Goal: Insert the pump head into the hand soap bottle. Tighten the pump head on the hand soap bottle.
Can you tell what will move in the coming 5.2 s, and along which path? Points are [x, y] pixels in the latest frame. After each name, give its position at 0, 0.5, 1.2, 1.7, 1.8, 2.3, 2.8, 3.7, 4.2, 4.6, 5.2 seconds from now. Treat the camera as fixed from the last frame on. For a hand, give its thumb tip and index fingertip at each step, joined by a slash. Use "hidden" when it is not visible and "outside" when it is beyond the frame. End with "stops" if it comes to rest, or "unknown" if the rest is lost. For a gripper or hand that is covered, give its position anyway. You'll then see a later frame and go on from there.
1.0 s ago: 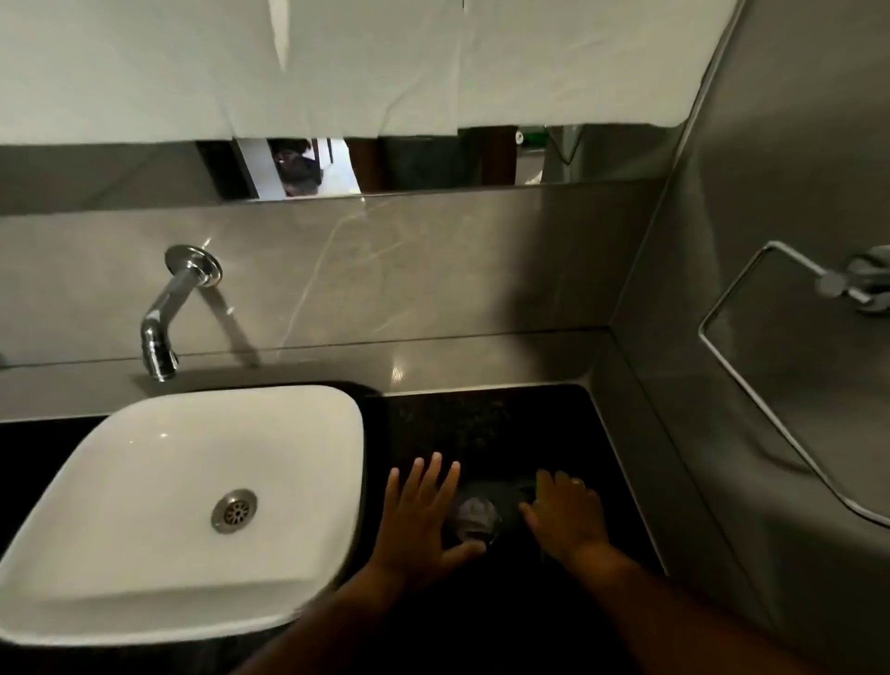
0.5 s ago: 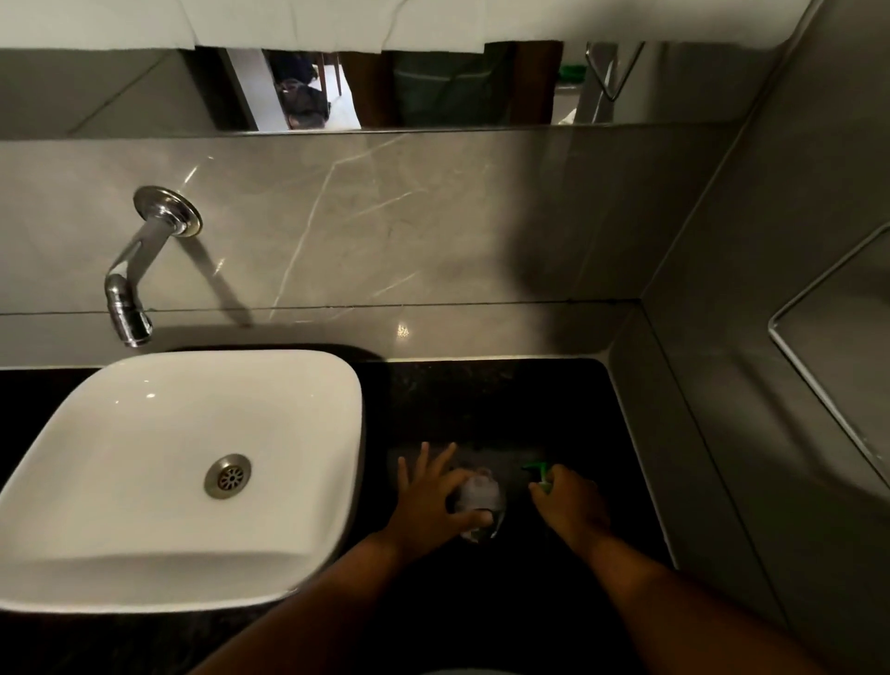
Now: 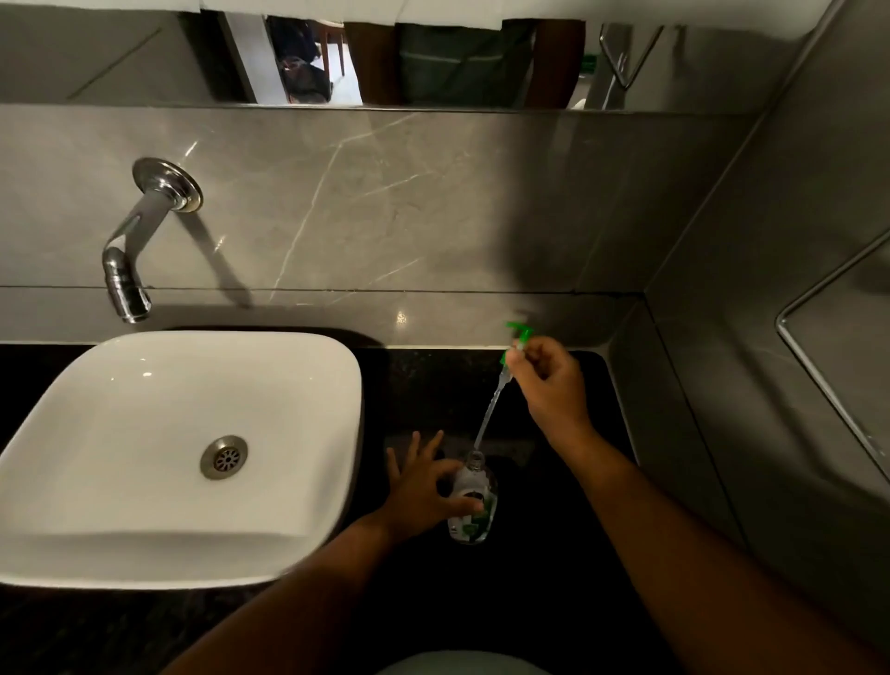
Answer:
green pump head with tube: [516, 344] [477, 443] [487, 447] [479, 443] [476, 444] [476, 441] [484, 442] [484, 452] [488, 447] stops
right hand: [507, 352]/[510, 355] [467, 455]/[477, 446] [453, 462]/[491, 420] [460, 456]/[495, 415] [468, 457]/[494, 416] [475, 466]/[497, 420] [473, 463]/[502, 418] [471, 471]/[466, 448] [476, 464]/[472, 457] [475, 453]/[477, 461] [478, 458]/[476, 441]

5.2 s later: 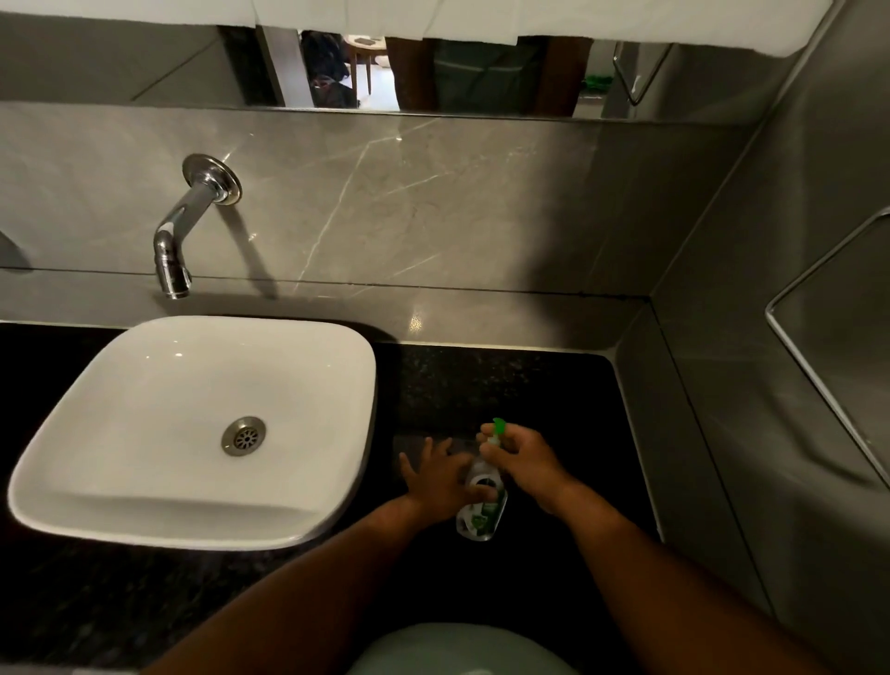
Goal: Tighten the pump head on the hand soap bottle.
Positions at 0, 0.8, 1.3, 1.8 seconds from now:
clear hand soap bottle: [481, 502] [477, 497] [480, 480] [474, 457]
green pump head with tube: [496, 433] [475, 431] [486, 432] [482, 437]
left hand: [494, 489]/[475, 469] [483, 488]/[467, 464] [480, 479]/[469, 448] [481, 466]/[468, 432]
right hand: [483, 445]/[483, 430] [466, 446]/[475, 422] [468, 471]/[493, 415] [473, 460]/[483, 412]

